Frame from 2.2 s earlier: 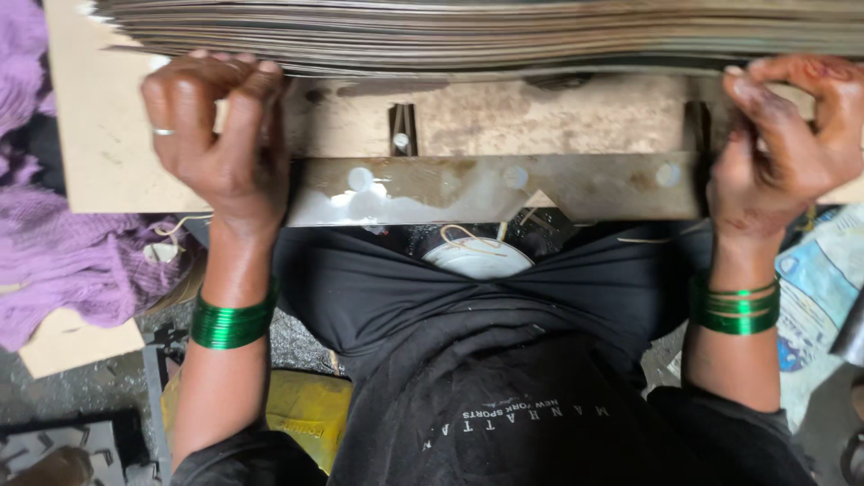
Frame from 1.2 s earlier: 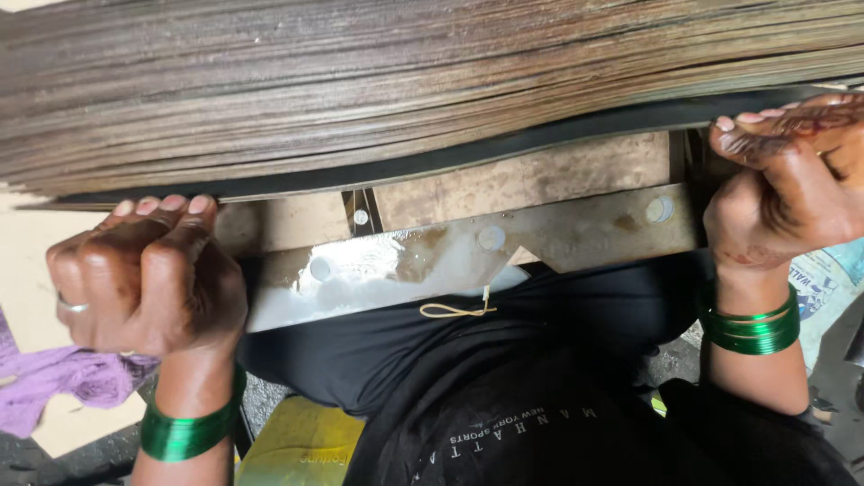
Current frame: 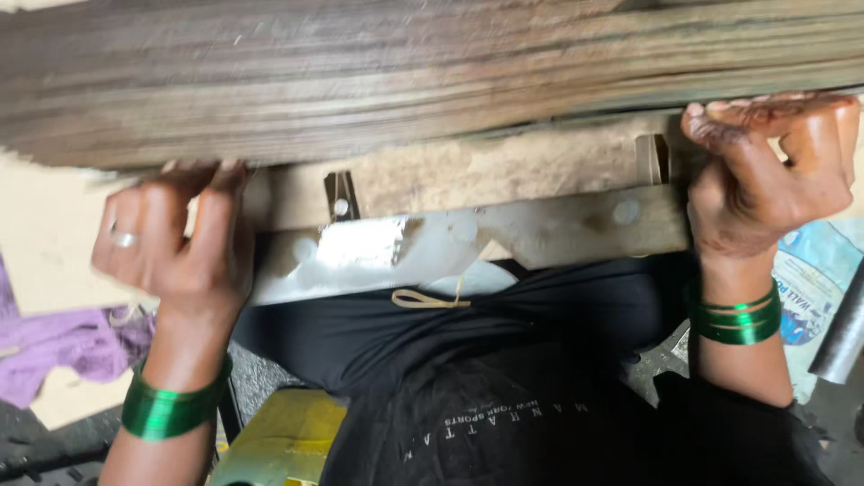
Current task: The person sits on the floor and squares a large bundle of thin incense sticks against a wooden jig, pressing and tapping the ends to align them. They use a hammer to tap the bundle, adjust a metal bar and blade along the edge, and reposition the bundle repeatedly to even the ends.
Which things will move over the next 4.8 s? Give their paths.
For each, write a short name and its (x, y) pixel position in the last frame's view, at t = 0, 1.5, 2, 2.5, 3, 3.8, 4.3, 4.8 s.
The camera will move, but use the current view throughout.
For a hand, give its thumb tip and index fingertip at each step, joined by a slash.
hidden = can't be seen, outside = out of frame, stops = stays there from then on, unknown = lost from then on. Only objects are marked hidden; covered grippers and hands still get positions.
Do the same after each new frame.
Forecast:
thin notched metal strip: (466, 136) (454, 153) (469, 211) (454, 223) (392, 220) hidden hidden hidden
thin notched metal strip: hidden (462, 91) (462, 91) (462, 91) (462, 91) (432, 101) (439, 114) (429, 106)
small white rag: hidden (77, 150) (77, 150) (77, 150) (77, 150) (107, 145) (126, 139) (136, 167)
left hand: (227, 167)/(235, 165) (274, 171)/(239, 136) (275, 230)/(252, 196) (290, 234)/(278, 202) outside (173, 153)/(127, 161) (157, 152)/(140, 166) (89, 145)/(81, 140)
right hand: (699, 134)/(700, 131) (769, 158)/(745, 146) (743, 175)/(737, 175) (538, 233)/(551, 178) (487, 194)/(465, 165) (435, 154)/(446, 132) (436, 165)/(450, 142) (432, 161)/(452, 145)

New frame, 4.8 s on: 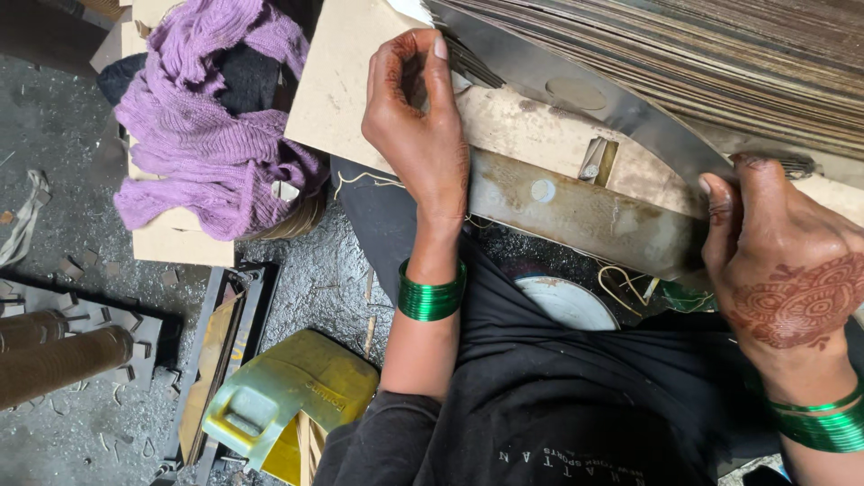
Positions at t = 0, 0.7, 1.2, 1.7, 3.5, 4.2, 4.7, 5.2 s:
knife with dark taped handle: hidden hidden hidden (167, 243) hidden (440, 154) (206, 211) (592, 200)
thin notched metal strip: (668, 143) (662, 156) (588, 106) (654, 124) (674, 128) (619, 142) (633, 116) (651, 126)
small white rag: (456, 81) (440, 71) stops
left hand: (438, 49)/(433, 43) (411, 46)/(409, 44) unknown
right hand: (710, 182)/(738, 177) (699, 193)/(728, 202) (705, 227)/(719, 194) (700, 160)/(734, 188) (714, 179)/(750, 199) (703, 189)/(696, 143) (717, 163)/(709, 113) (687, 160)/(722, 148)

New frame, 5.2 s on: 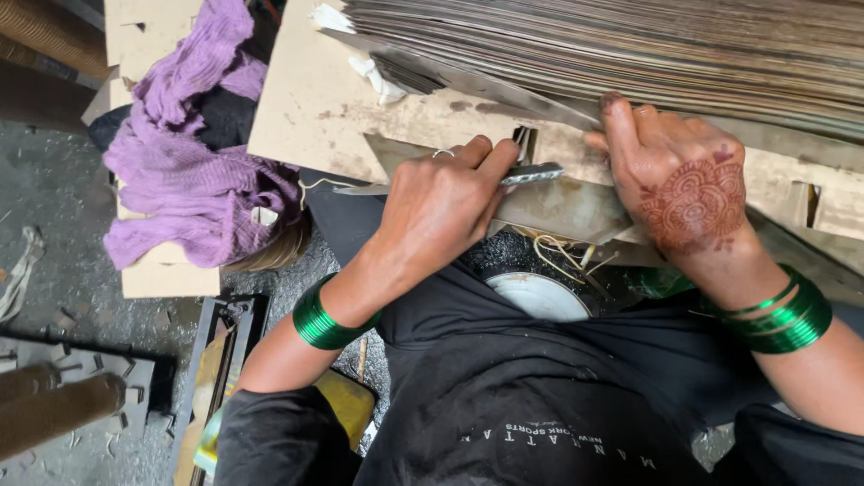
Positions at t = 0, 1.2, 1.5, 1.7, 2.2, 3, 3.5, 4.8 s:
knife with dark taped handle: (513, 177) (496, 167) (496, 167) (496, 167) (496, 167) (496, 167) (496, 167) outside
thin notched metal strip: (574, 119) (604, 121) (603, 124) (603, 132) (606, 135) (698, 135) (650, 229) hidden
left hand: (497, 187)/(497, 159) (406, 92)/(406, 77) (407, 90)/(402, 79) (416, 74)/(407, 81) (424, 86)/(422, 96) (648, 125)/(679, 98) unknown
right hand: (589, 135)/(614, 121) (786, 177)/(795, 169) (769, 189)/(791, 184) (785, 190)/(797, 185) (796, 194)/(802, 190) (744, 189)/(761, 177) (553, 205)/(549, 170) outside

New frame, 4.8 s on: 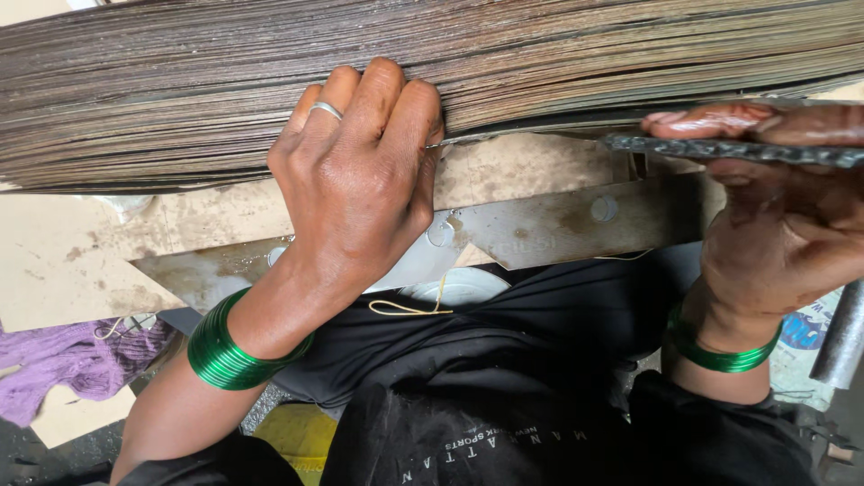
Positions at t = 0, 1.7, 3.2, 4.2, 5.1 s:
knife with dark taped handle: (729, 150) hidden hidden outside outside
thin notched metal strip: (466, 136) (398, 134) (424, 122) (429, 179) (425, 171)
left hand: (416, 137)/(417, 131) (179, 185)/(163, 181) (203, 180)/(187, 165) (193, 203)/(201, 225) (212, 218)/(213, 210)
right hand: (789, 135)/(756, 128) (665, 106)/(671, 88) (675, 124)/(665, 116) (636, 152)/(635, 165) (649, 145)/(652, 165)

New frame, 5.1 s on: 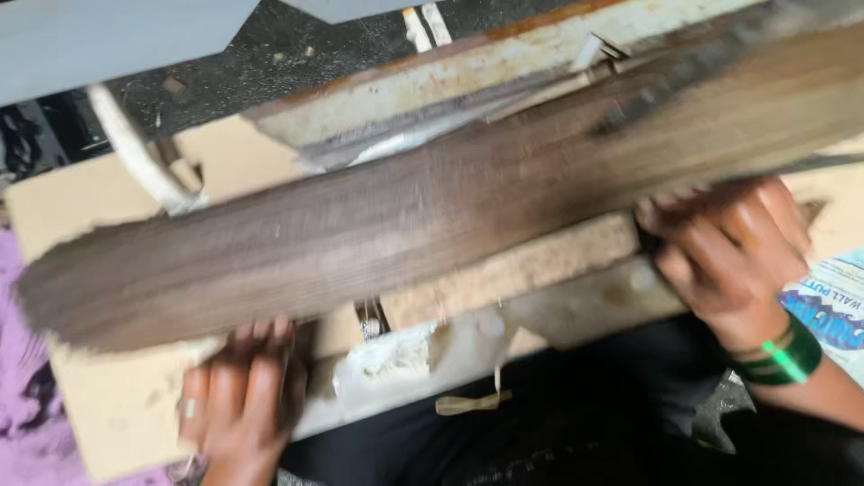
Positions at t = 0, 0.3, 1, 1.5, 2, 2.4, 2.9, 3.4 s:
thin pile of notched metal plates: (479, 337) (479, 337) (479, 337) (479, 337) (479, 337) (479, 337) (510, 321) (503, 346)
thin notched metal strip: (466, 263) (494, 245) (518, 228) (538, 234) (517, 252) (533, 240) (509, 324) (509, 355)
left hand: (274, 337)/(276, 331) (278, 300)/(282, 310) (262, 317)/(274, 318) (265, 321)/(268, 316) (293, 309)/(288, 294) (290, 330)/(278, 311) (505, 390)/(458, 327) (503, 386)/(459, 355)
right hand: (664, 207)/(672, 225) (699, 202)/(719, 191) (788, 169)/(787, 167) (818, 165)/(849, 174) (821, 159)/(836, 167) (846, 191)/(838, 174) (545, 371)/(543, 283) (538, 358)/(569, 319)

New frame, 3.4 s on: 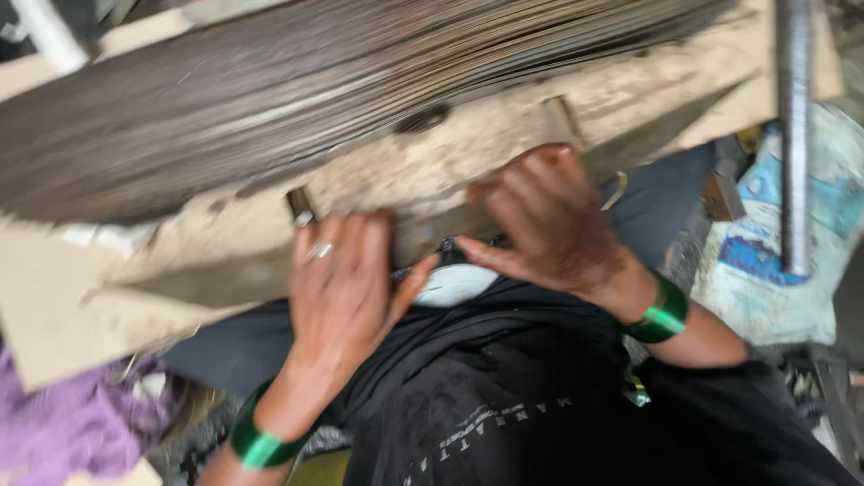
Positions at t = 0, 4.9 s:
left hand: (428, 258)/(382, 227) (385, 100)/(388, 93)

